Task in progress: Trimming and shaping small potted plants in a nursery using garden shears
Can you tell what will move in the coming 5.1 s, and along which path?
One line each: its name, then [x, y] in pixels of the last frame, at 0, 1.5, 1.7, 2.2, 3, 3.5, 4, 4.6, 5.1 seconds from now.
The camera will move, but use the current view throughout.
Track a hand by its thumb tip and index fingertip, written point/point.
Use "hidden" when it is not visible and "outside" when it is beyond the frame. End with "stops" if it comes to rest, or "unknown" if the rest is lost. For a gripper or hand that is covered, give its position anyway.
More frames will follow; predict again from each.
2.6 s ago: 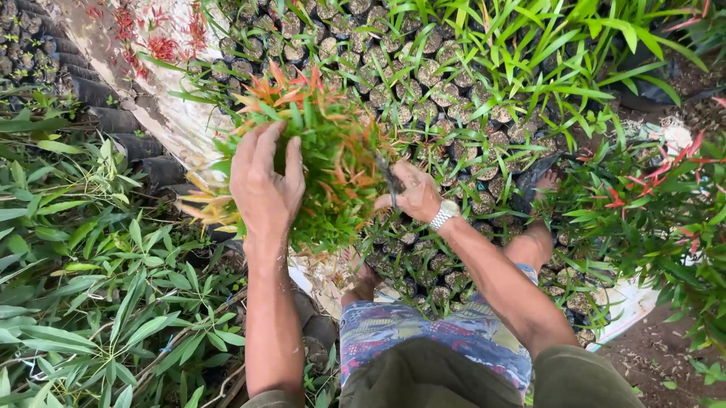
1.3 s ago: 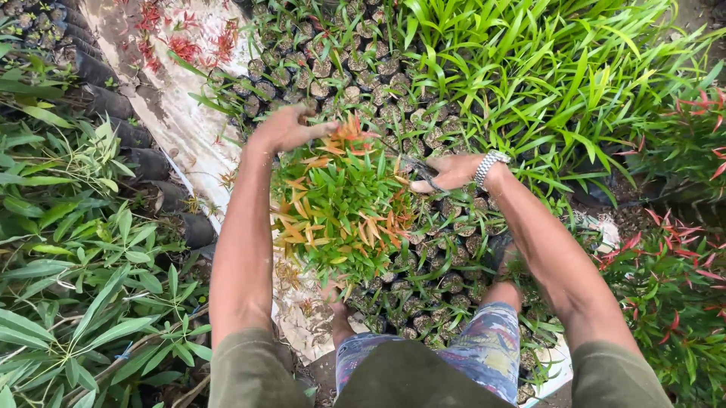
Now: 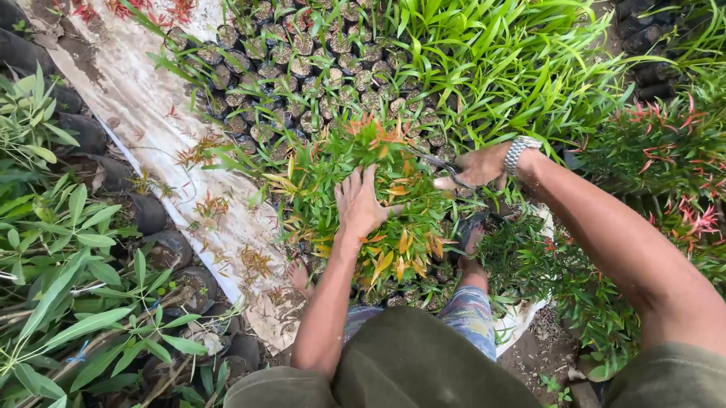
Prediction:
dark metal garden shears: [442, 165] [451, 197] [447, 193] [450, 199] [427, 193] [453, 172] [450, 225] [451, 251] [404, 307]
left hand: [406, 211]/[373, 166] [403, 180]/[396, 176] [409, 184]/[402, 184] [398, 192]/[396, 191] [392, 194]/[391, 196] [379, 185]/[374, 177] [411, 202]/[400, 165] [329, 186]/[327, 176] [365, 296]/[351, 287]
right hand: [436, 186]/[461, 173] [464, 211]/[469, 211] [454, 205]/[473, 219] [458, 210]/[456, 218] [432, 196]/[440, 193] [444, 189]/[451, 202] [439, 232]/[441, 250] [438, 256]/[453, 271] [398, 315]/[414, 319]

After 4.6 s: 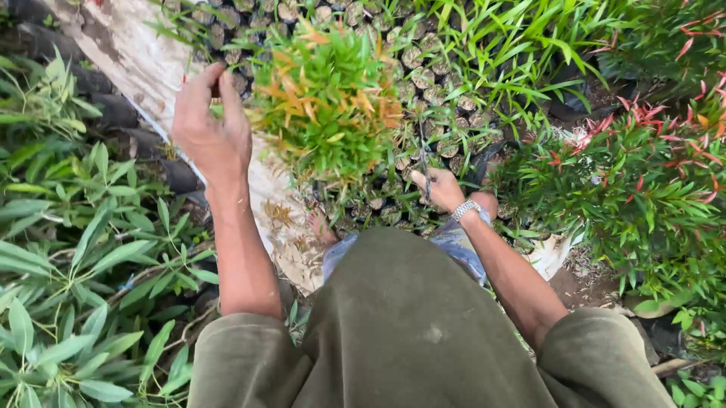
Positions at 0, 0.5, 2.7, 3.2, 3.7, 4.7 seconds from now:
dark metal garden shears: [424, 165] [379, 225] [475, 395] outside outside outside
left hand: [226, 78]/[222, 68] [339, 216]/[334, 213] [293, 229]/[289, 229] [453, 355]/[447, 342] [459, 386]/[452, 374] [636, 327]/[614, 313]
right hand: [410, 173]/[429, 187] [372, 232]/[390, 236] [473, 383]/[457, 400] outside outside outside

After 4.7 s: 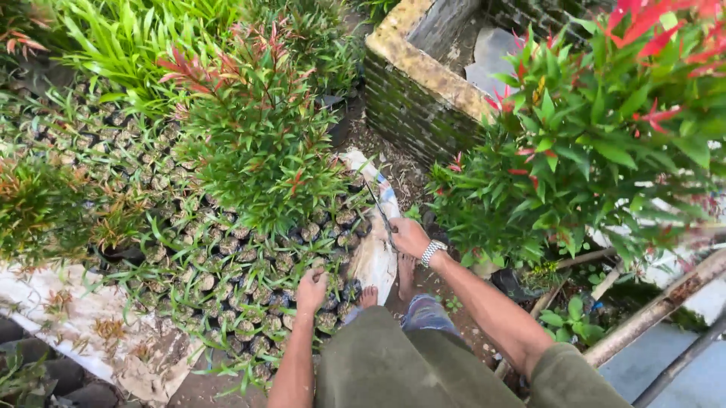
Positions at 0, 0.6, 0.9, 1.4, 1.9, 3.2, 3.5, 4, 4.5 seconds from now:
dark metal garden shears: [383, 218] [373, 155] [381, 135] [369, 75] [320, 108] [304, 86] [302, 67] [291, 93] [293, 88]
left hand: [330, 274]/[325, 272] [352, 232]/[348, 231] [372, 175]/[367, 174] [343, 98]/[329, 101] [279, 53]/[270, 60] [278, 59]/[278, 61] [266, 64]/[264, 68] [266, 16]/[256, 14] [261, 3]/[258, 8]
right hand: [382, 236]/[392, 237] [368, 169]/[386, 175] [374, 139]/[393, 148] [364, 89]/[380, 97] [319, 111]/[318, 118] [300, 86]/[300, 95] [303, 80]/[298, 86] [288, 100]/[286, 106] [282, 96]/[285, 89]

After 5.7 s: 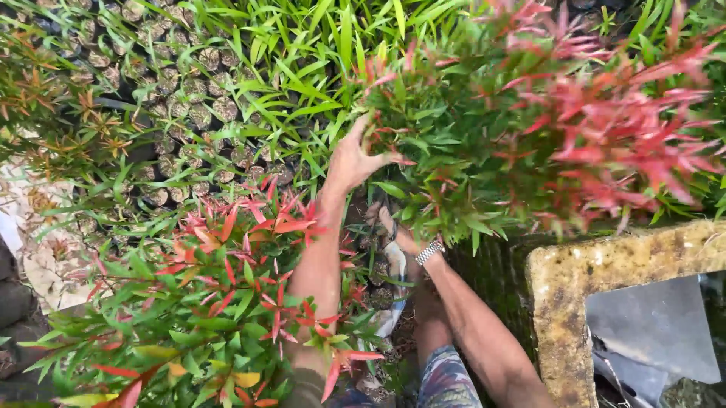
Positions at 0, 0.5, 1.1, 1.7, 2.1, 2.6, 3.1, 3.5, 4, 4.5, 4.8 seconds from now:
dark metal garden shears: [386, 211] [394, 173] [399, 172] [419, 149] [427, 152] [409, 174] [388, 188] [385, 178] [378, 162] [456, 278] [596, 283]
left hand: [404, 154]/[381, 117] [381, 126]/[371, 130] [432, 92]/[425, 90] [431, 94]/[419, 96] [383, 65]/[377, 74] [435, 105]/[389, 75] [440, 82]/[401, 78] [391, 95]/[387, 89] [364, 114]/[361, 111] [433, 228]/[423, 222] [543, 292]/[516, 285]
right hand: [394, 211]/[378, 202] [383, 182]/[385, 176] [413, 180]/[372, 198] [441, 136]/[384, 178] [443, 147]/[407, 192] [423, 166]/[382, 221] [389, 172]/[364, 222] [394, 160]/[361, 207] [388, 145]/[377, 178] [439, 287]/[461, 298] [606, 311]/[610, 315]

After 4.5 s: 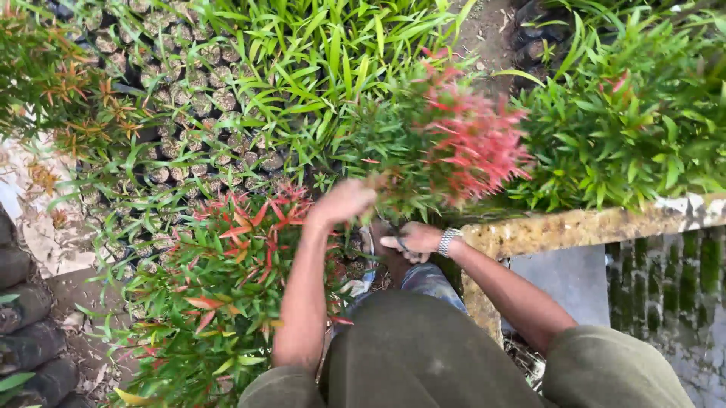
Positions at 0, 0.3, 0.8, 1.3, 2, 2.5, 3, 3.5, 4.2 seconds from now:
dark metal garden shears: [397, 236] [488, 241] [531, 216] [515, 210] [478, 184] [471, 177] [462, 164] [465, 169] [518, 176]
left hand: [377, 196]/[374, 194] [456, 248]/[442, 245] [512, 237]/[513, 214] [454, 201]/[424, 170] [411, 182]/[396, 174] [402, 193]/[390, 181] [403, 188]/[390, 172] [385, 177]/[386, 164] [436, 185]/[437, 146]
right hand: [384, 241]/[401, 251] [491, 258]/[496, 262] [522, 233]/[538, 245] [504, 230]/[522, 228] [468, 204]/[480, 167] [468, 200]/[475, 176] [464, 194]/[463, 153] [471, 200]/[468, 157] [519, 199]/[527, 193]

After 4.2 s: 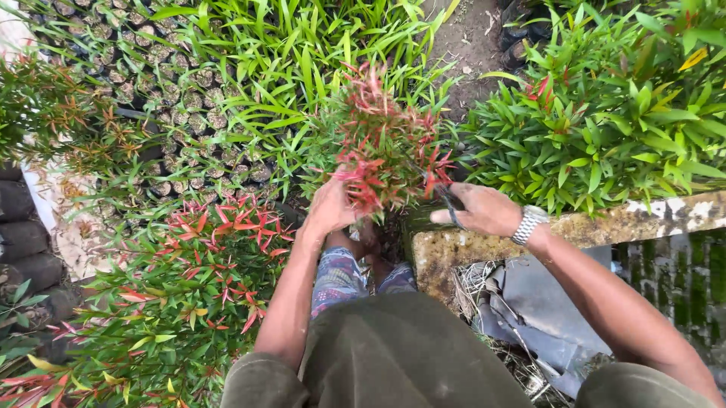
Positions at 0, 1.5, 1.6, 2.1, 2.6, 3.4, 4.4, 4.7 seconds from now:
dark metal garden shears: [444, 194] [390, 164] [392, 164] [420, 157] [374, 140] [381, 142] [432, 193] [421, 171]
left hand: [370, 202]/[368, 166] [367, 127]/[371, 123] [366, 127]/[370, 121] [306, 98]/[312, 96] [366, 116]/[362, 118] [347, 87]/[349, 88] [387, 130]/[397, 100] [415, 148]/[413, 134]
right hand: [443, 216]/[456, 210] [395, 164]/[410, 173] [394, 157]/[408, 162] [420, 169]/[438, 174] [388, 151]/[394, 151] [383, 156]/[398, 162] [434, 208]/[445, 216] [417, 186]/[426, 195]

